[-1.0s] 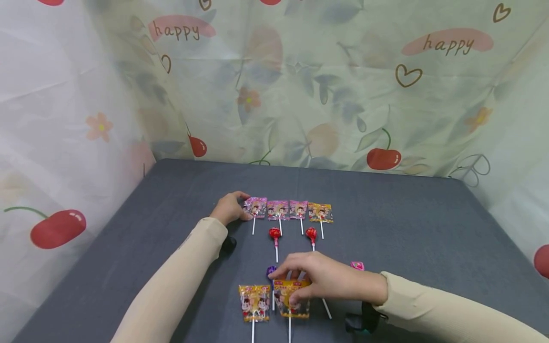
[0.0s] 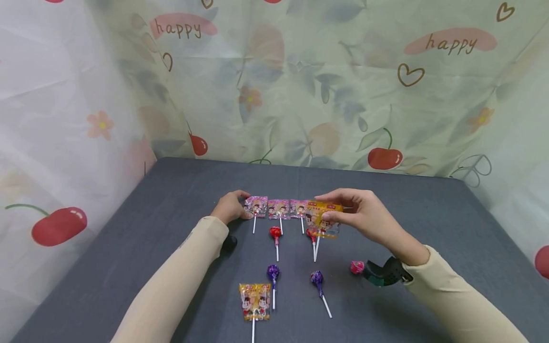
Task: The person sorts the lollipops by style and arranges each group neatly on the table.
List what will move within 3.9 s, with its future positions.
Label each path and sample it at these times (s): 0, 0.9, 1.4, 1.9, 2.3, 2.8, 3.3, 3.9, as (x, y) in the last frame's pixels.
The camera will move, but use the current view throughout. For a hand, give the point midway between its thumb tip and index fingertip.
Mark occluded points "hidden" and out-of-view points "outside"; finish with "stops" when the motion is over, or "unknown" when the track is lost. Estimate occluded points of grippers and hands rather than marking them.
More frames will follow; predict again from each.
flat lollipop in orange wrapper: (323, 222) (347, 204) (345, 213) stops
right hand: (318, 208) (342, 191) (340, 202) (341, 204) (341, 204) (342, 203) (336, 182) (293, 213)

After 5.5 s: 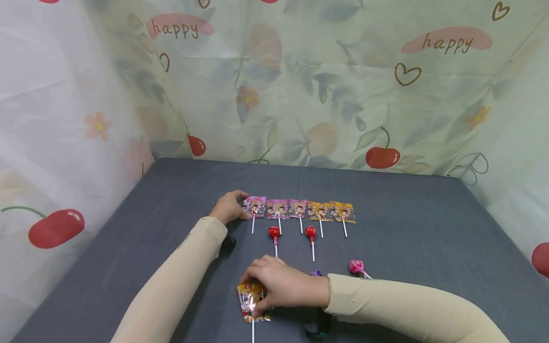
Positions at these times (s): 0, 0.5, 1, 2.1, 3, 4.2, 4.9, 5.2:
flat lollipop in orange wrapper: (253, 304) (251, 301) (254, 300) (294, 238) (350, 184) (363, 213) stops
right hand: (248, 294) (246, 292) (244, 290) (293, 226) (350, 171) (360, 203) stops

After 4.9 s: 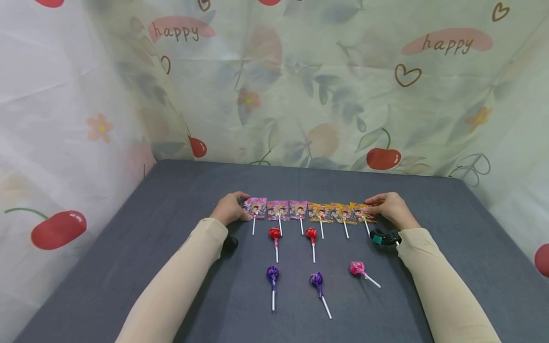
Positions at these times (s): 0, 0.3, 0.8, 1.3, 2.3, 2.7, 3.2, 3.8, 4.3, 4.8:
red ball lollipop: (275, 238) (275, 238) (275, 238) (275, 238) (274, 236) (269, 233) (265, 247) stops
left hand: (251, 205) (251, 205) (250, 195) (271, 198) (278, 229) (273, 226) (269, 238) stops

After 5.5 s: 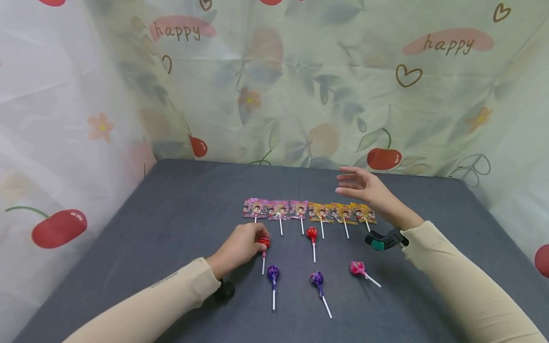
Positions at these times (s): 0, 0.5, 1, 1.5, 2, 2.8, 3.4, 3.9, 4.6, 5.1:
red ball lollipop: (312, 238) (312, 238) (312, 238) (308, 228) (287, 228) (276, 247) stops
right hand: (336, 180) (307, 212) (307, 229) (304, 220) (284, 220) (274, 238) (273, 239) (273, 239) (281, 223) (298, 222)

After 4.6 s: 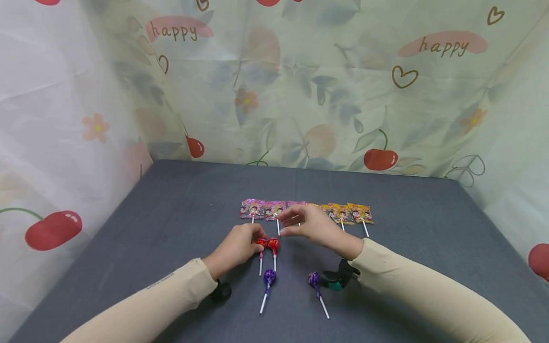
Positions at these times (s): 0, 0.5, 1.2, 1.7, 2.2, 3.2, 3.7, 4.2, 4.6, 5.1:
purple ball lollipop: (316, 285) (316, 285) (316, 285) (313, 287) (306, 257) (284, 249) stops
right hand: (278, 224) (295, 223) (305, 272) (307, 276) (301, 248) (281, 240) (279, 241) (279, 242) (279, 240) (277, 237)

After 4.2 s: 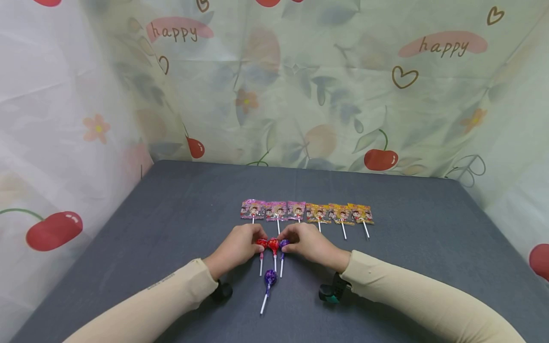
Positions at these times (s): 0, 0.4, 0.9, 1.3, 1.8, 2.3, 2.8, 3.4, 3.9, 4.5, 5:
purple ball lollipop: (269, 282) (269, 282) (269, 282) (269, 282) (269, 282) (268, 283) (278, 270) (294, 245) (297, 249) stops
right hand: (279, 242) (279, 241) (278, 237) (270, 262) (269, 273) (267, 274) (276, 263) (294, 238) (294, 240) stops

